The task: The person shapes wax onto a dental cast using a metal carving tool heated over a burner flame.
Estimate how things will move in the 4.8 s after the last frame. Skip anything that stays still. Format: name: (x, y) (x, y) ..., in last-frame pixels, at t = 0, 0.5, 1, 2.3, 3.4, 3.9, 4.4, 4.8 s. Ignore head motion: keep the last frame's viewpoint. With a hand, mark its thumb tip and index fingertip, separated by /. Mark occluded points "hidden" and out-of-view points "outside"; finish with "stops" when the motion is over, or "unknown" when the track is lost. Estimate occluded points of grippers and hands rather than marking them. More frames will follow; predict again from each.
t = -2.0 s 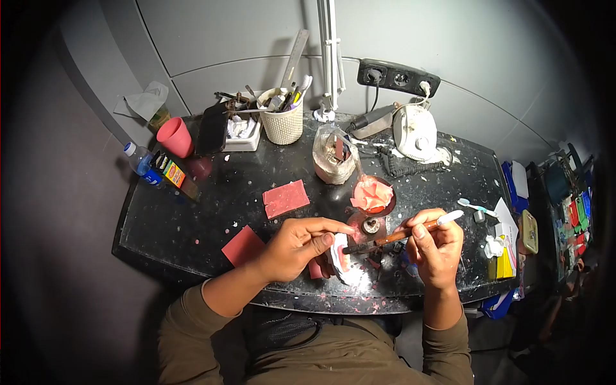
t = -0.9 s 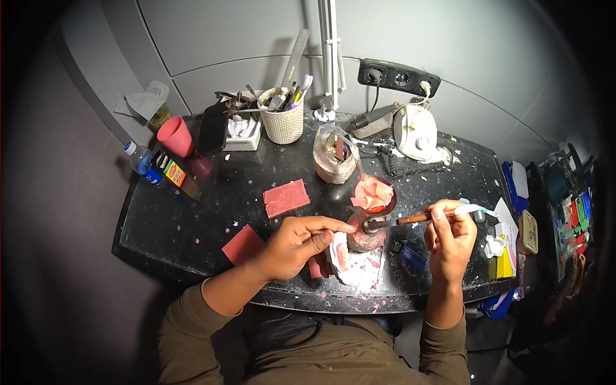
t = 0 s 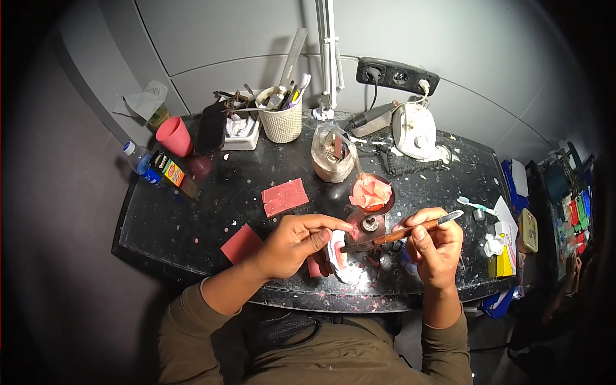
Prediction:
wooden-handled metal wax knife: (401, 233) (401, 235) (401, 235) (402, 241) (423, 215) (420, 212) (400, 232) (394, 234)
right hand: (416, 227)/(413, 219) (414, 230)/(410, 222) (413, 229)/(410, 223) (412, 234)/(410, 228) (443, 203)/(439, 207) (438, 202)/(434, 204) (418, 218)/(413, 218) (408, 220)/(404, 221)

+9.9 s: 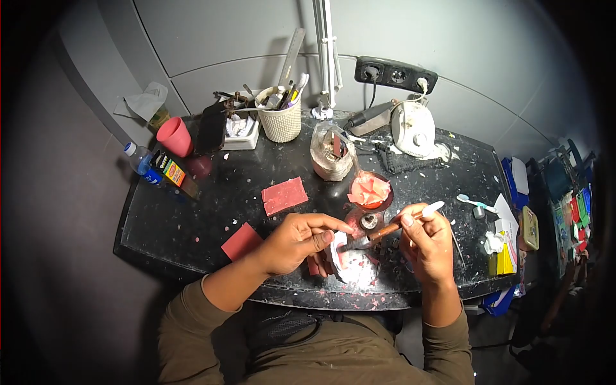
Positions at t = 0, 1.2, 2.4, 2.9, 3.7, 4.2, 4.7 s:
wooden-handled metal wax knife: (391, 228) (398, 236) (395, 233) (391, 228) (396, 233) (399, 232) (403, 236)
right hand: (404, 217)/(400, 219) (408, 225)/(408, 225) (409, 222)/(406, 219) (405, 218)/(402, 220) (408, 223)/(406, 221) (407, 227)/(407, 223) (413, 228)/(413, 225)

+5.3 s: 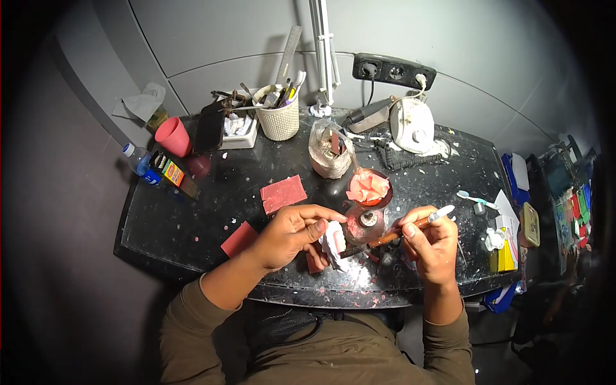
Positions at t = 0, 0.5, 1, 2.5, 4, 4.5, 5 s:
wooden-handled metal wax knife: (398, 233) (416, 208) (417, 208) (396, 231) (392, 227) (389, 226) (405, 221)
right hand: (407, 227)/(406, 222) (433, 199)/(429, 201) (435, 199)/(430, 201) (413, 223)/(409, 215) (409, 214)/(403, 216) (402, 214)/(400, 216) (422, 205)/(417, 209)

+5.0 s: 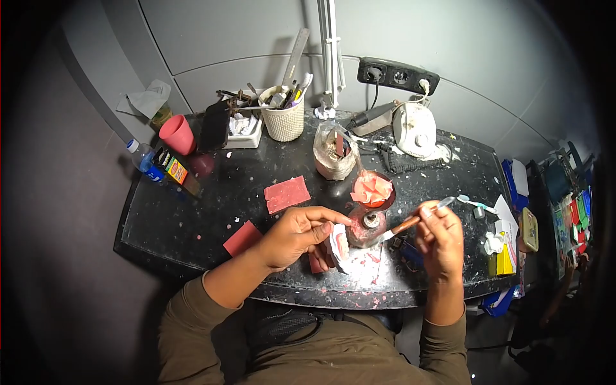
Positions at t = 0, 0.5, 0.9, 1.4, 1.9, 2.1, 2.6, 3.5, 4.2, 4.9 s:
white dental cast with pink wax: (339, 247) (339, 246) (339, 247) (339, 248) (339, 248) (339, 248) (338, 247) (332, 242) (340, 231) (348, 252)
wooden-handled metal wax knife: (407, 223) (407, 222) (407, 221) (396, 227) (400, 225) (399, 226) (423, 210) (419, 211) (426, 199) (427, 212)
left hand: (333, 225)/(349, 225) (334, 225)/(348, 222) (334, 225)/(349, 223) (335, 227)/(349, 225) (335, 225)/(350, 224) (334, 226)/(350, 224) (333, 225)/(348, 224) (325, 217)/(343, 215) (321, 218)/(329, 208) (330, 276)/(337, 245)

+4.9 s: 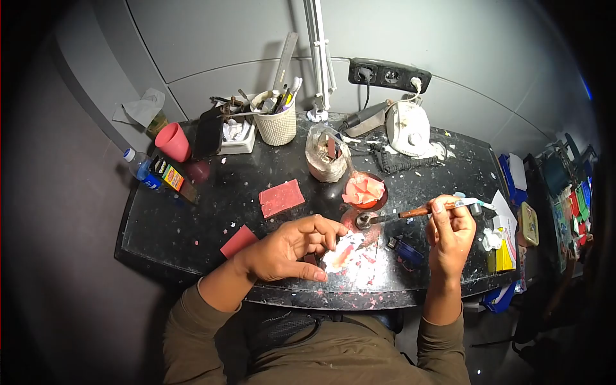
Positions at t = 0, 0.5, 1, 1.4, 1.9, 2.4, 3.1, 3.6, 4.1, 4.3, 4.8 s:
white dental cast with pink wax: (341, 253) (328, 243) stops
wooden-handled metal wax knife: (420, 211) (420, 213) (401, 230) (397, 232) (395, 232) (393, 231) (422, 211) (396, 231) (398, 232) (403, 233) (420, 208)
left hand: (323, 278)/(329, 247) (325, 279)/(337, 212) (330, 279)/(341, 216) (331, 279)/(340, 216) (333, 276)/(340, 219) (333, 274)/(340, 220) (333, 271)/(339, 220) (333, 273)/(340, 220) (333, 272)/(339, 219) (332, 272)/(339, 218) (333, 276)/(342, 222)
right hand: (436, 204)/(436, 203) (436, 204)/(435, 205) (408, 228)/(410, 222) (400, 233)/(405, 224) (395, 233)/(400, 225) (397, 230)/(402, 224) (434, 208)/(436, 205) (398, 231)/(402, 223) (400, 231)/(404, 225) (410, 228)/(412, 223) (433, 206)/(434, 204)

